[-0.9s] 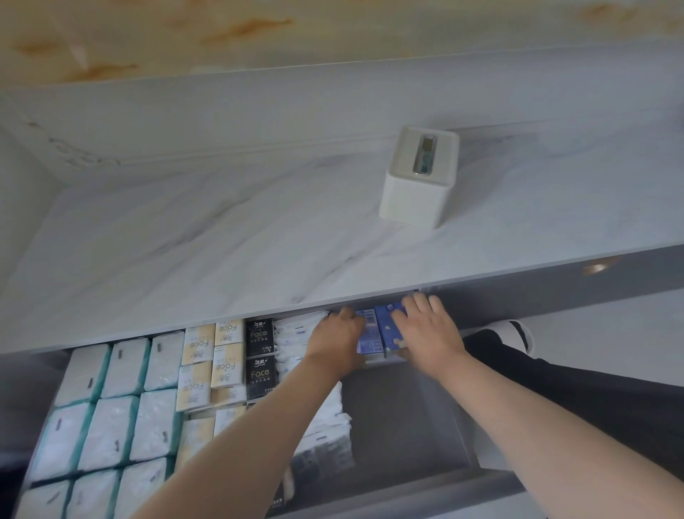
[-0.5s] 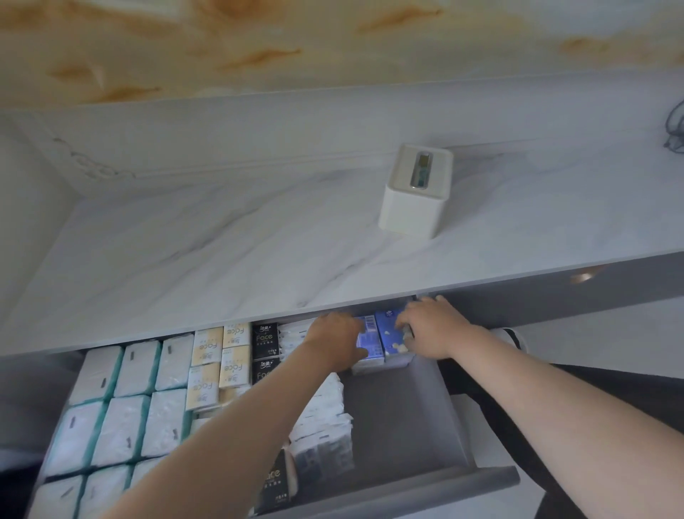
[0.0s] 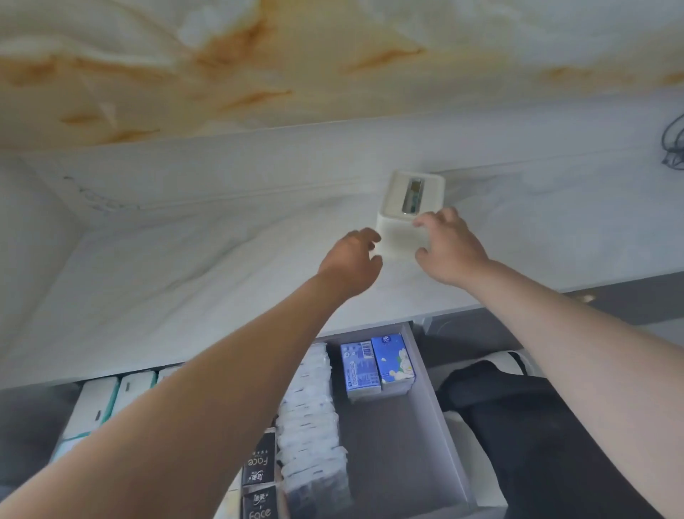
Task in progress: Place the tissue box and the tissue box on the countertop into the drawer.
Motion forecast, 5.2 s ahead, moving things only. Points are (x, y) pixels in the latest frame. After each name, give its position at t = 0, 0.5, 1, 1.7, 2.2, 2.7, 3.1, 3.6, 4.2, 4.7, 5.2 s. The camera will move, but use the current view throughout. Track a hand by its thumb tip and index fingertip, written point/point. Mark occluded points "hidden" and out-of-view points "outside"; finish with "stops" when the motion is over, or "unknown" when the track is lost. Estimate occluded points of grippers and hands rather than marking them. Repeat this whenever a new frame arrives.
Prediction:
cream plastic tissue box: (410, 212) (380, 218) (348, 256) (317, 322) (357, 409) (393, 442) (397, 442) (394, 437) (399, 444) (403, 450) (400, 452)
left hand: (377, 254)/(377, 236) (365, 219)/(355, 201) (327, 255)/(307, 229) (305, 318)/(286, 281) (340, 383)/(321, 321) (383, 408)/(377, 379) (385, 417)/(363, 368) (375, 429)/(357, 374) (384, 448)/(362, 375) (389, 473)/(364, 389) (380, 479)/(378, 404)
right hand: (422, 248)/(417, 221) (395, 255)/(375, 227) (366, 247)/(366, 240) (332, 303)/(335, 312) (371, 397)/(368, 332) (401, 409)/(409, 412) (405, 404)/(399, 410) (401, 408)/(397, 394) (412, 444)/(389, 364) (418, 459)/(397, 392) (409, 469)/(393, 392)

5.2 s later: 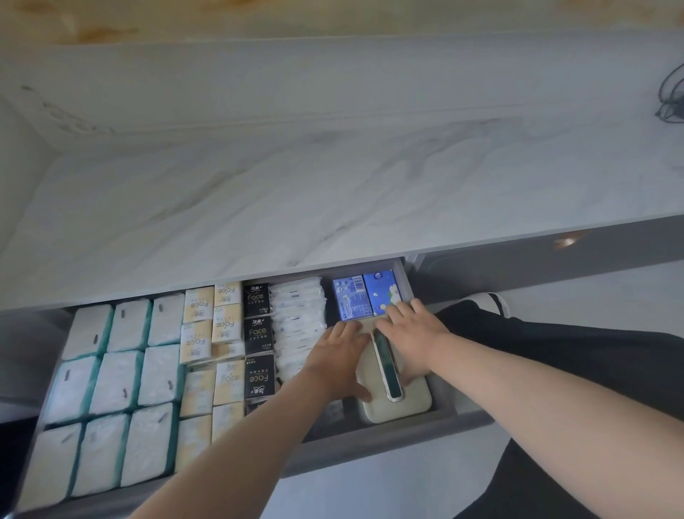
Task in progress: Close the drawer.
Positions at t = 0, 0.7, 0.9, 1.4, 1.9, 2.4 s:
gray drawer with tissue packs: (244, 377) (244, 377) (237, 382) (236, 349) (240, 332) (242, 308)
left hand: (372, 393)/(370, 332) (347, 475)/(351, 414) (343, 465)/(341, 407) (308, 362)/(298, 361) (233, 331)/(252, 341) (205, 281)/(218, 287)
right hand: (397, 384)/(384, 322) (380, 469)/(367, 427) (384, 451)/(369, 419) (358, 357)/(374, 351) (372, 334)/(367, 321) (358, 287)/(349, 277)

